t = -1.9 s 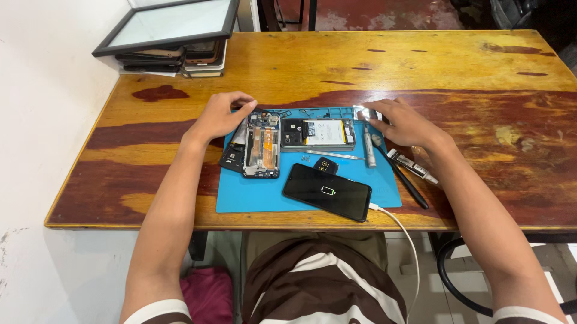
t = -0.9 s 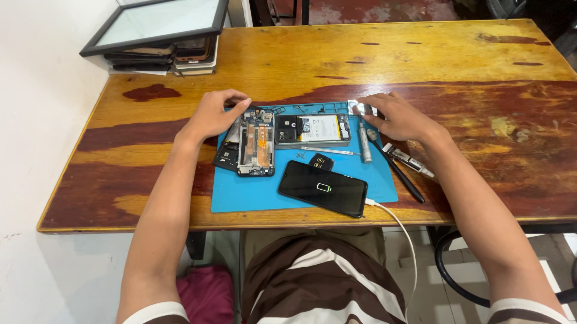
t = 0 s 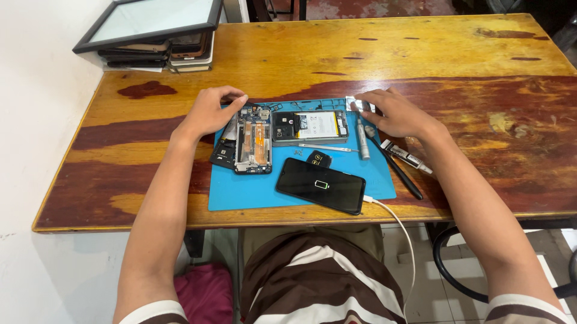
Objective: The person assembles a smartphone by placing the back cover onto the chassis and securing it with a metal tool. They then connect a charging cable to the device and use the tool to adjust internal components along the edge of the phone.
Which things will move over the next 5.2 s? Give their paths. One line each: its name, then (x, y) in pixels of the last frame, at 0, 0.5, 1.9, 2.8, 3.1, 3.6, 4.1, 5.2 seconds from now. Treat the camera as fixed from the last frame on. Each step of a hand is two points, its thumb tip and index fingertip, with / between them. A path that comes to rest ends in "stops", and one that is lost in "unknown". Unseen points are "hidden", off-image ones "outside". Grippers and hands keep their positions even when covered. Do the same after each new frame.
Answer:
black smartphone: (320, 185) (320, 185) (314, 157) (307, 172) (305, 172) (317, 173) (320, 172) (317, 169)
white charging cable: (408, 237) (408, 237) (368, 247) (340, 273) (340, 275) (340, 279) (341, 279) (347, 271)
left hand: (255, 93)/(251, 89) (255, 93)/(252, 89) (289, 154)/(321, 143) (291, 158)/(319, 162) (293, 160)/(323, 171) (303, 160)/(328, 162) (305, 161)/(328, 159) (300, 160)/(325, 153)
right hand: (355, 114)/(349, 93) (352, 113)/(349, 92) (324, 170)/(334, 144) (346, 204)/(335, 193) (344, 209)/(335, 198) (348, 199)/(340, 168) (344, 197)/(346, 161) (341, 201)/(348, 159)

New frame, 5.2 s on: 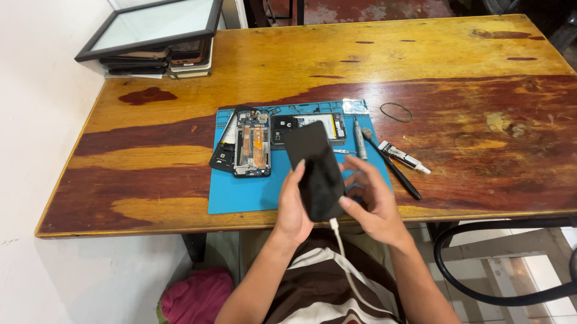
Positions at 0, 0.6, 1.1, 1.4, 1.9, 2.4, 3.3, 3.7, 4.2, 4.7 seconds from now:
black smartphone: (316, 171) (293, 167) (276, 172) (232, 163) (265, 160) (263, 159) (246, 179) stops
white charging cable: (347, 273) (333, 203) (321, 209) (297, 273) (323, 270) stops
black pry card with gold icons: (320, 164) (320, 164) (320, 164) (320, 164) (313, 175) (316, 185) (327, 185) stops
opened phone with white battery: (311, 123) (311, 123) (311, 123) (311, 123) (311, 123) (311, 123) (311, 123) (304, 130) (305, 135) (321, 102)
left hand: (298, 163)/(323, 155) (267, 164)/(296, 143) (236, 174)/(268, 144) (187, 171)/(231, 130) (223, 146)/(279, 128) (232, 152)/(262, 129) (195, 182)/(241, 149) stops
right hand: (340, 203)/(346, 161) (331, 206)/(333, 200) (316, 211)/(321, 202) (304, 291)/(298, 269) (317, 185)/(310, 166) (320, 203)/(323, 183) (330, 150)/(325, 106) (322, 150)/(310, 110) (323, 157)/(315, 117) (334, 127)/(329, 95)

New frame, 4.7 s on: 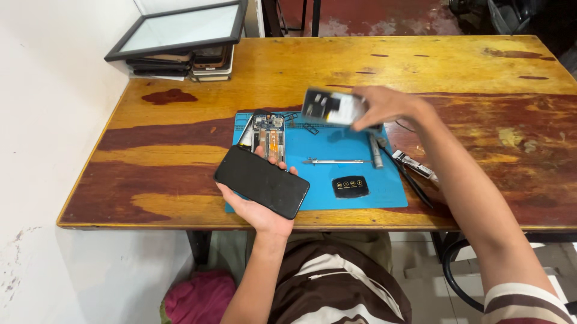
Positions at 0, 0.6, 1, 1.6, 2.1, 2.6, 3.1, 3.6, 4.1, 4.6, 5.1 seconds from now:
black smartphone: (261, 182) (260, 183) (270, 180) (290, 177) (284, 172) (282, 175) (281, 173) (280, 173) (265, 175) (278, 171) (262, 190)
left hand: (217, 178)/(258, 149) (215, 181)/(259, 157) (232, 177)/(270, 157) (273, 177)/(277, 155) (288, 177)/(276, 161) (283, 182)/(273, 164) (287, 181)/(274, 163) (286, 179)/(275, 164) (264, 181)/(257, 152) (283, 172)/(269, 165) (256, 179)/(250, 173)
right hand: (347, 134)/(343, 104) (322, 121)/(321, 99) (292, 140)/(295, 137) (309, 159)/(300, 153) (307, 171)/(303, 166) (298, 177)/(300, 171) (304, 173)/(303, 170) (296, 178)/(298, 172) (284, 193)/(278, 182) (295, 172)/(294, 165) (268, 179)/(263, 168)

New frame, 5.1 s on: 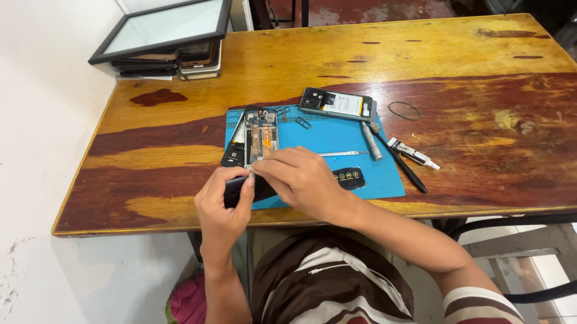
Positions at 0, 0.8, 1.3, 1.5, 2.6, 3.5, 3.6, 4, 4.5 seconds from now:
black smartphone: (257, 187) (271, 176) (275, 174) (276, 175) (271, 176) (261, 179) stops
silver precision screwdriver: (371, 141) (372, 139) (372, 138) (376, 135) (259, 146) (240, 145) stops
left hand: (251, 177)/(244, 171) (251, 163)/(248, 162) (253, 162)/(248, 159) (254, 163)/(251, 160) (254, 164)/(250, 158) (251, 165)/(248, 156) stops
right hand: (263, 176)/(257, 165) (326, 151)/(336, 137) (374, 146)/(384, 147) (381, 138)/(378, 140) (259, 155)/(258, 144) (241, 157)/(247, 144) stops

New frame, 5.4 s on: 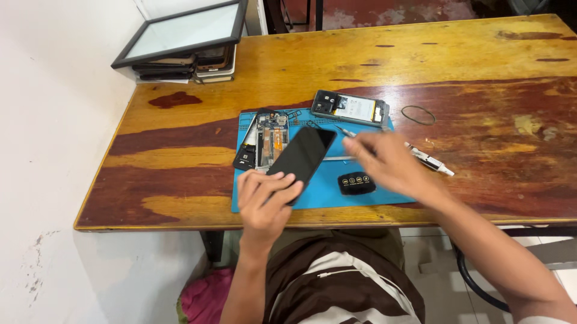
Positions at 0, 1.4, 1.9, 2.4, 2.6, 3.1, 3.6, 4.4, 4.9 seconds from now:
black smartphone: (298, 162) (254, 158) (224, 170) (225, 171) (227, 171) (259, 158) (266, 158) (273, 162) (255, 163)
silver precision screwdriver: (353, 138) (369, 134) stops
phone chassis with copper strips: (272, 142) (272, 142) (288, 132) (261, 135) (254, 138) (257, 126) stops
black SIM tray: hidden hidden hidden hidden hidden hidden (297, 176) (307, 175) (316, 184)
left hand: (291, 191)/(297, 183) (257, 164)/(242, 149) (223, 177)/(211, 165) (225, 178)/(213, 165) (228, 175)/(213, 164) (273, 163)/(250, 150) (279, 164)/(253, 146) (283, 165)/(264, 144) (264, 169)/(246, 149)
right hand: (345, 149)/(348, 154) (300, 152)/(300, 153) (293, 156)/(305, 126) (260, 170)/(279, 133) (259, 161)/(272, 135) (287, 171)/(284, 177) (287, 172)/(290, 178) (300, 173)/(304, 181) (318, 183)/(323, 189)

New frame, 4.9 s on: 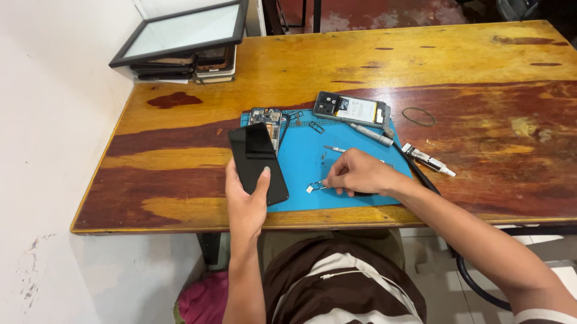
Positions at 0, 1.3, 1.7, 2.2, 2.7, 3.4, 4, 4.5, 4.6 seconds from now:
black smartphone: (258, 164) (255, 165) (256, 164) (256, 165) (255, 165) (286, 158) (276, 156) (285, 163) (286, 164)
thin metal blade tool: (343, 150) (325, 173) (315, 161) (303, 148) (299, 133) (340, 151) (369, 150) stops
left hand: (267, 170)/(248, 150) (265, 168)/(244, 148) (266, 170)/(245, 150) (266, 170)/(245, 149) (265, 170)/(244, 150) (288, 164)/(280, 145) (276, 159)/(278, 147) (278, 169)/(285, 167) (278, 169)/(285, 167)
right hand: (320, 184)/(325, 190) (338, 176)/(327, 167) (326, 167)/(318, 156) (304, 151)/(300, 143) (299, 134)/(301, 132) (327, 158)/(325, 155) (321, 195)/(310, 184) (320, 184)/(314, 179) (322, 174)/(316, 167)

